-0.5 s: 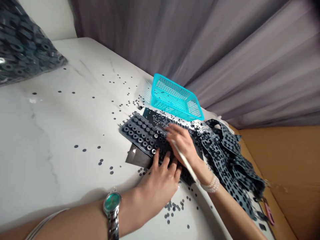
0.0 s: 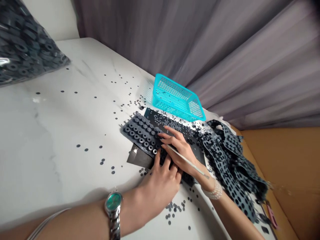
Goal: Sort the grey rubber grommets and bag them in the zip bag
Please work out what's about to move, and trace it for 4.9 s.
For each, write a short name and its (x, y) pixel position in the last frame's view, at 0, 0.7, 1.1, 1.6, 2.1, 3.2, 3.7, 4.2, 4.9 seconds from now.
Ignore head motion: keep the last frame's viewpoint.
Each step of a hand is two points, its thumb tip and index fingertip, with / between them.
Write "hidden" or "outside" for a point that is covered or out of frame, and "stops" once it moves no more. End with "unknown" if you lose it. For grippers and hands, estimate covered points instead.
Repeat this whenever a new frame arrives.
thin metal pick tool: (186, 161) (187, 140) (182, 150) (178, 136) (183, 157) (179, 147) (179, 137) (178, 153) (194, 122)
grey rubber grommet sheet: (155, 143) (156, 143) (156, 143) (157, 143) (156, 142) (157, 144) (158, 144) (157, 145) (163, 144)
right hand: (165, 146)/(161, 144) (172, 128)/(170, 127) (161, 137)/(158, 137) (165, 123)/(163, 124) (161, 142)/(157, 142) (158, 135)/(155, 134) (161, 124)/(159, 123) (157, 139)/(153, 139) (173, 110)/(171, 112)

